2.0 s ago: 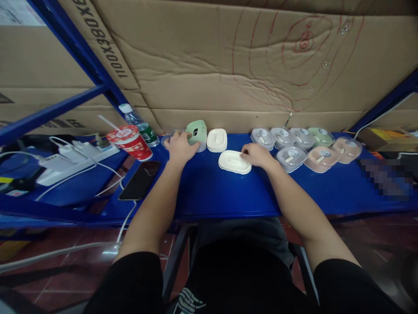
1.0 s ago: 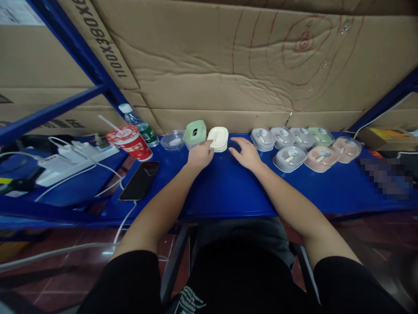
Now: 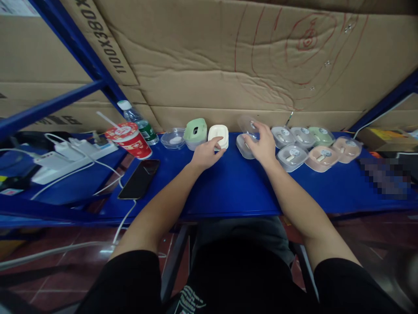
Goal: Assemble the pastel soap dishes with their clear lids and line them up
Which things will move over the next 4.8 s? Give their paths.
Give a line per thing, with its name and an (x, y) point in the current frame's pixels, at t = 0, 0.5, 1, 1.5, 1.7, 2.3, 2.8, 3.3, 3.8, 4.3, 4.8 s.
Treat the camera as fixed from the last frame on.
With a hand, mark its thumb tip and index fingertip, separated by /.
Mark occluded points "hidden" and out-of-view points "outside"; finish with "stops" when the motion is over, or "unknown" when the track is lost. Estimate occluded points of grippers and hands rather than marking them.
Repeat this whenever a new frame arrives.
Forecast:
clear soap dish lid: (250, 126) (241, 140) (170, 125) (170, 131) stops
grey soap dish base: (246, 147) (246, 147) (247, 146) (246, 144) (246, 142) (239, 141) (214, 117) (197, 126) (193, 126) stops
cream soap dish insert: hidden hidden hidden hidden hidden (247, 152) (247, 152) (243, 145) (240, 149) (238, 146) (217, 133)
left hand: (223, 150)/(222, 138) (228, 154)/(225, 146) (180, 131)/(171, 129) unknown
right hand: (245, 136)/(251, 125) (261, 120)/(247, 127) (241, 145)/(245, 137) (239, 155)/(245, 142) (240, 148)/(245, 138) (254, 123)/(237, 136) (252, 124)/(245, 131) (237, 155)/(243, 145) (236, 166)/(238, 150) (239, 157)/(237, 154) (227, 146)/(223, 138)

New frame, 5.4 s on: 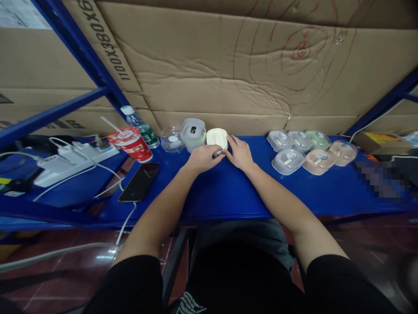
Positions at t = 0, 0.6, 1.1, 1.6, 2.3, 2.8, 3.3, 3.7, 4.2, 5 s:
clear soap dish lid: (288, 159) (296, 157) (256, 163) (236, 156) (209, 136) (171, 134) stops
grey soap dish base: (288, 163) (296, 162) (255, 169) (239, 169) (241, 160) (241, 160) (237, 159) (232, 155) (233, 155) (240, 142)
left hand: (221, 152)/(220, 148) (220, 157)/(216, 142) (224, 160)/(224, 145) (224, 161)/(224, 146) (189, 131)/(192, 130) (168, 131)/(164, 127) (174, 129)/(165, 120) (229, 164)/(225, 140) (228, 173)/(227, 141) (230, 164)/(225, 140)
right hand: (223, 150)/(226, 137) (247, 152)/(255, 140) (233, 155)/(236, 138) (229, 171)/(230, 146) (249, 141)/(234, 133) (237, 144)/(234, 139) (238, 173)/(235, 152) (236, 164)/(230, 149) (236, 164)/(231, 152) (251, 128)/(254, 132)

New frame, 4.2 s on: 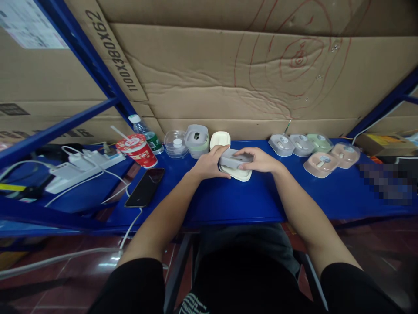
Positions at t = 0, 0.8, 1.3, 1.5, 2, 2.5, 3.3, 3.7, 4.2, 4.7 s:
grey soap dish base: (235, 160) (242, 146) (197, 120) (198, 128) (197, 132) stops
cream soap dish insert: (239, 174) (239, 174) (239, 174) (235, 170) (236, 171) (236, 138) (223, 140) stops
clear soap dish lid: (281, 142) (281, 142) (281, 142) (281, 142) (281, 142) (281, 142) (281, 142) (284, 143) (254, 144) (259, 134)
grey soap dish base: (281, 147) (281, 147) (281, 147) (281, 147) (281, 147) (281, 147) (281, 147) (286, 148) (253, 149) (253, 151)
left hand: (231, 177)/(229, 146) (233, 168)/(227, 145) (199, 139)/(191, 132) (198, 141)/(190, 134) (195, 138)/(185, 129) (233, 161)/(231, 146) (219, 153)/(218, 146) (223, 157)/(223, 148) (217, 151)/(216, 147) (223, 154)/(222, 143)
right hand: (239, 168)/(233, 156) (252, 133)/(255, 137) (237, 161)/(238, 150) (236, 170)/(235, 159) (245, 165)/(245, 167) (244, 145)/(245, 149) (232, 148)/(231, 145) (264, 142)/(273, 131) (251, 150)/(256, 142) (258, 134)/(260, 133)

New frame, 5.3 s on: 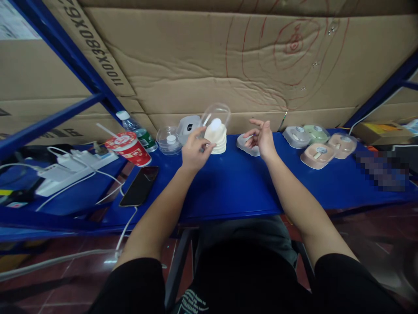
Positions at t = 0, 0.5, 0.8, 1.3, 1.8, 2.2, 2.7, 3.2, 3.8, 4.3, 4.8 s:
clear soap dish lid: (216, 121) (165, 128) (168, 139) stops
grey soap dish base: (248, 145) (248, 145) (244, 144) (246, 144) (242, 135) (241, 144) (188, 120) stops
cream soap dish insert: hidden hidden hidden hidden (248, 155) (248, 155) (243, 152) (245, 141) (216, 129) stops
left hand: (213, 144)/(207, 143) (172, 135)/(168, 134) (166, 132)/(166, 136) (200, 140)/(200, 141) (218, 151)/(216, 136) (228, 158)/(229, 151) (186, 134)/(181, 127) (216, 149)/(214, 138) (216, 144)/(215, 136) (218, 150)/(216, 136) (229, 162)/(231, 155)
right hand: (265, 118)/(247, 121) (246, 132)/(245, 134) (240, 138)/(240, 138) (245, 154)/(251, 140) (255, 124)/(256, 133) (260, 120)/(258, 136) (246, 143)/(250, 142) (255, 146)/(255, 146) (228, 146)/(229, 133) (241, 139)/(246, 126) (272, 133)/(282, 129)

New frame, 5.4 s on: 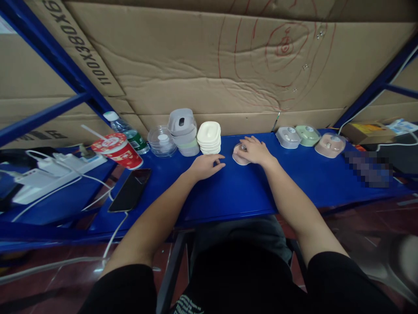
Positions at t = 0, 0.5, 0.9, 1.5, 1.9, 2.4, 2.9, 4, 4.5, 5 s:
clear soap dish lid: (244, 151) (238, 154) (232, 154) (227, 141) (189, 111) (153, 128) (159, 135) (152, 136) stops
pink soap dish base: (242, 155) (238, 157) (233, 160) (233, 158) (233, 158) (233, 158) (233, 158) (227, 152) (228, 147) (226, 144)
cream soap dish insert: hidden hidden hidden (233, 159) (233, 159) (233, 159) (233, 159) (226, 153) (227, 149) (229, 153)
left hand: (224, 164)/(225, 159) (224, 165)/(225, 157) (226, 170)/(222, 148) (214, 152)/(212, 138) (195, 139)/(186, 138) (163, 133)/(155, 135) (156, 135)/(149, 134) (223, 167)/(220, 146) (224, 163)/(220, 145) (220, 156)/(217, 142)
right hand: (235, 152)/(239, 141) (235, 153)/(238, 140) (235, 164)/(233, 144) (239, 131)/(240, 137) (241, 131)/(242, 124) (238, 138)/(241, 129) (236, 144)/(236, 138) (233, 161)/(230, 143) (234, 153)/(233, 136) (234, 150)/(234, 121)

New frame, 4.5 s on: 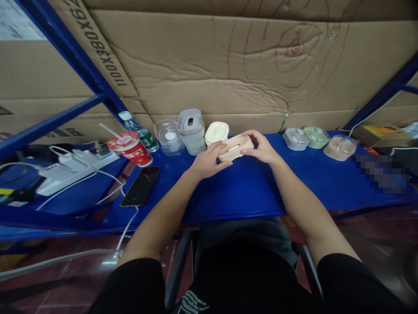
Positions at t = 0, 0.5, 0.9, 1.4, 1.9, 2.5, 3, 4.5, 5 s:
pink soap dish base: (235, 147) (233, 144) (221, 131) (204, 121) (172, 119) (186, 124) (187, 120) stops
cream soap dish insert: (234, 149) (236, 153) (233, 143) (228, 139) (225, 127) (214, 130) stops
clear soap dish lid: (296, 136) (296, 136) (296, 136) (296, 136) (296, 136) (296, 136) (296, 136) (251, 147) (246, 151)
grey soap dish base: (296, 141) (296, 141) (296, 141) (296, 141) (296, 141) (296, 141) (296, 141) (250, 154) (245, 162)
left hand: (231, 163)/(227, 145) (227, 156)/(224, 142) (216, 145)/(214, 132) (205, 138)/(190, 123) (186, 129)/(152, 119) (197, 134)/(169, 120) (199, 130)/(176, 116) (218, 147)/(207, 131) (229, 159)/(229, 146)
right hand: (241, 153)/(241, 136) (242, 150)/(242, 122) (242, 145)/(242, 125) (238, 144)/(240, 137) (222, 137)/(225, 129) (221, 140)/(219, 134) (219, 144)/(220, 135) (250, 164)/(248, 148) (248, 166)/(244, 150)

